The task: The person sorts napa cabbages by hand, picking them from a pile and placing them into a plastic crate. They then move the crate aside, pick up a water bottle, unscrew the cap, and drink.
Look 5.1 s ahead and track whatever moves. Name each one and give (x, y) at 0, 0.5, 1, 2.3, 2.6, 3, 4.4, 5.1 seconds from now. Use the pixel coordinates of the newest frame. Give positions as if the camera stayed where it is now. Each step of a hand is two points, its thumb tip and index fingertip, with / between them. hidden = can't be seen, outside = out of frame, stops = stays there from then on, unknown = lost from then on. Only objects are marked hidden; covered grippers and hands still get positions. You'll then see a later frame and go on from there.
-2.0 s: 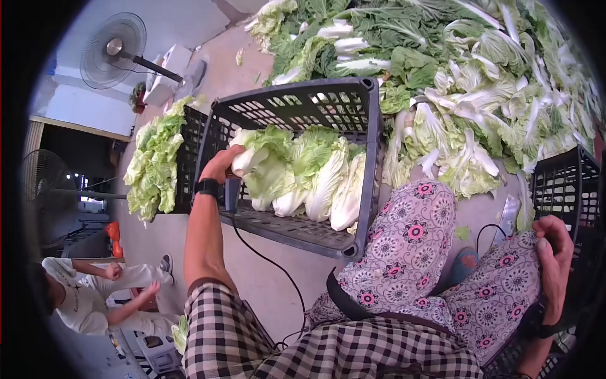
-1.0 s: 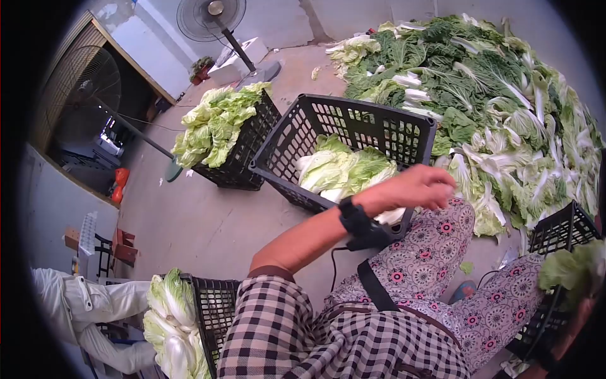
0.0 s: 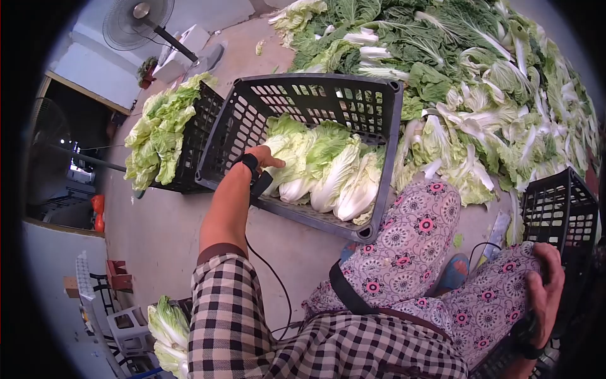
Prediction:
napa cabbage: (276, 159) (276, 157) (309, 118) hidden hidden hidden hidden hidden
napa cabbage: (335, 177) (335, 177) (335, 177) (335, 177) (335, 177) (335, 177) (309, 126) hidden
left hand: (282, 166)/(267, 163) (278, 166)/(267, 161) (249, 85)/(279, 79) (566, 332)/(590, 232) (458, 122)/(443, 86) (324, 146)/(321, 142) (293, 102)/(302, 109) (525, 151)/(517, 148)
right hand: (536, 274)/(542, 250) (523, 258)/(532, 237) (525, 271)/(545, 228) unknown

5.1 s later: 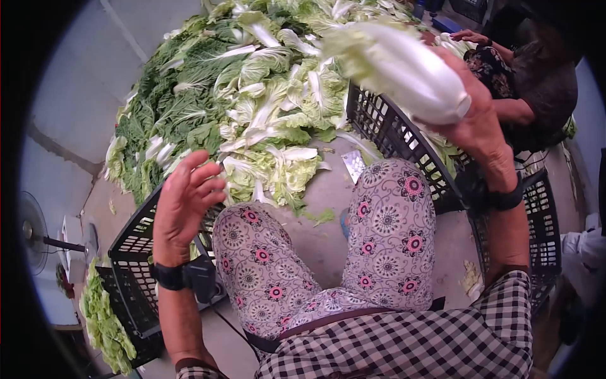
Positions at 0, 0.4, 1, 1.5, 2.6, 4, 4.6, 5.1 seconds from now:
napa cabbage: (402, 74) (437, 120) hidden hidden hidden hidden hidden hidden
napa cabbage: hidden hidden hidden hidden (225, 152) (446, 126) hidden hidden
napa cabbage: (209, 265) (209, 265) (209, 265) (220, 268) (131, 154) (202, 168) (258, 166) (300, 145)
left hand: (181, 166)/(204, 154) (158, 232)/(162, 228) (191, 251)/(193, 255) (232, 268)/(220, 269) (138, 168)/(168, 142) (179, 180)/(200, 169) (229, 166)/(259, 158) (246, 193)/(263, 196)
right hand: (420, 111)/(429, 54) (447, 128)/(448, 103) (439, 133)/(440, 117) (425, 128)/(426, 117) (244, 191)/(217, 106) (442, 115)/(446, 97) (346, 163)/(298, 79) (308, 96)/(299, 96)

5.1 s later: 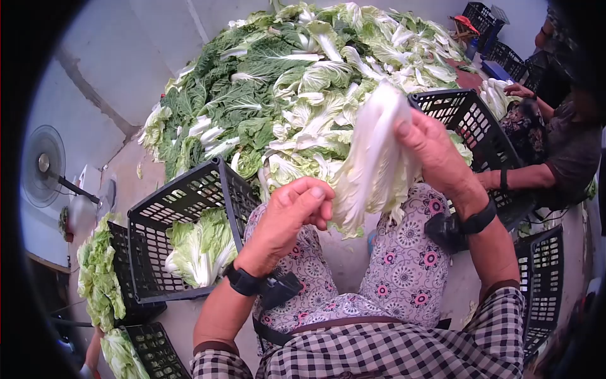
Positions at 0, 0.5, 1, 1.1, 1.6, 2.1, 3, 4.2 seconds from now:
napa cabbage: (204, 254) (204, 254) (204, 254) (204, 254) (192, 246) (147, 214) (456, 118) hidden
napa cabbage: hidden hidden hidden hidden hidden hidden (174, 255) (187, 257)
left hand: (320, 188)/(329, 195) (158, 211)/(165, 207) (178, 237)/(178, 244) (190, 248)/(183, 258) (199, 260)/(190, 267) (139, 225)/(158, 221) (232, 204)/(252, 195) (161, 249)/(160, 256)

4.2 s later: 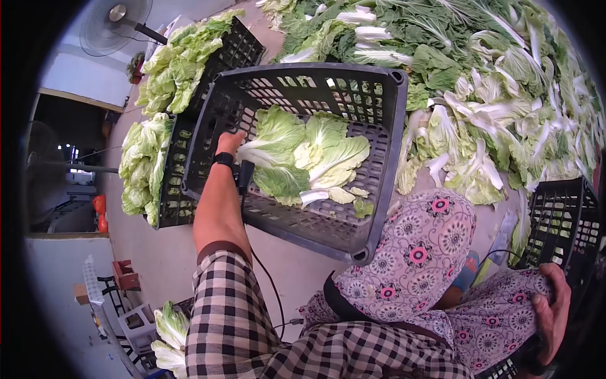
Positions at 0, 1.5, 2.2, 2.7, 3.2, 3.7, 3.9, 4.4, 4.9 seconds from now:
napa cabbage: (273, 154) (276, 157) (216, 80) hidden hidden hidden hidden hidden hidden
napa cabbage: hidden hidden (289, 168) (289, 168) (289, 168) (289, 168) (289, 168) (284, 165) (262, 106)
left hand: (243, 133)/(236, 139) (260, 164)/(249, 149) (203, 97)/(251, 90) (551, 334)/(527, 342) (261, 109)/(282, 102) (254, 108)/(257, 110) (255, 112)/(255, 117) (272, 185)/(265, 181) (243, 120)/(251, 125)
right hand: (537, 297)/(548, 269) (538, 289)/(546, 263) (543, 305)/(576, 257) unknown

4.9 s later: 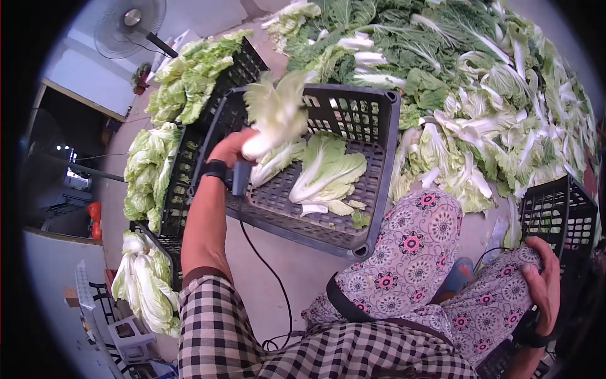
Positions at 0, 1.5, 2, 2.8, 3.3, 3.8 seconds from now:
napa cabbage: (276, 118) (560, 280) hidden hidden hidden hidden
napa cabbage: (328, 174) (328, 174) (328, 174) (320, 161) (464, 103) (588, 256)
left hand: (255, 131)/(262, 137) (328, 146)/(328, 145) (325, 138)/(319, 143) (303, 151)/(293, 149) (417, 143)/(411, 68) (544, 317)/(564, 225)
right hand: (527, 267)/(532, 245) (572, 287)/(580, 278) (561, 290)/(567, 267) (525, 272)/(534, 250) (537, 290)/(582, 239) unknown

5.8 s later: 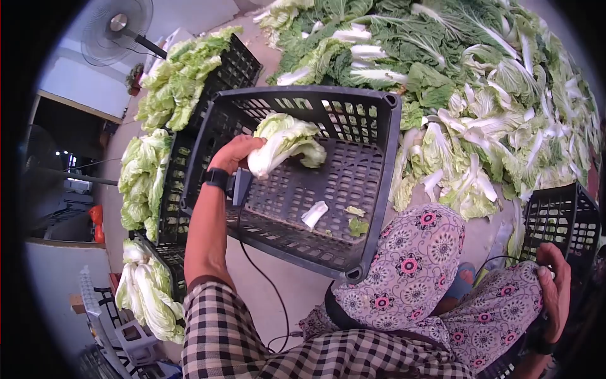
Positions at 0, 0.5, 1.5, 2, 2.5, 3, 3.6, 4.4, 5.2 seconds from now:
black plastic crate: (295, 180) (295, 180) (295, 180) (287, 178) (287, 177) (287, 178) (392, 109) hidden hidden
napa cabbage: (284, 144) (514, 279) hidden hidden hidden hidden hidden hidden hidden
left hand: (262, 141)/(265, 147) (537, 317)/(535, 288) (239, 248)/(244, 240) (276, 227)/(284, 220) (276, 227)/(277, 216) (276, 237)/(259, 222) (269, 270)/(259, 219) unknown
right hand: (543, 270)/(549, 248) (535, 325)/(569, 300) unknown

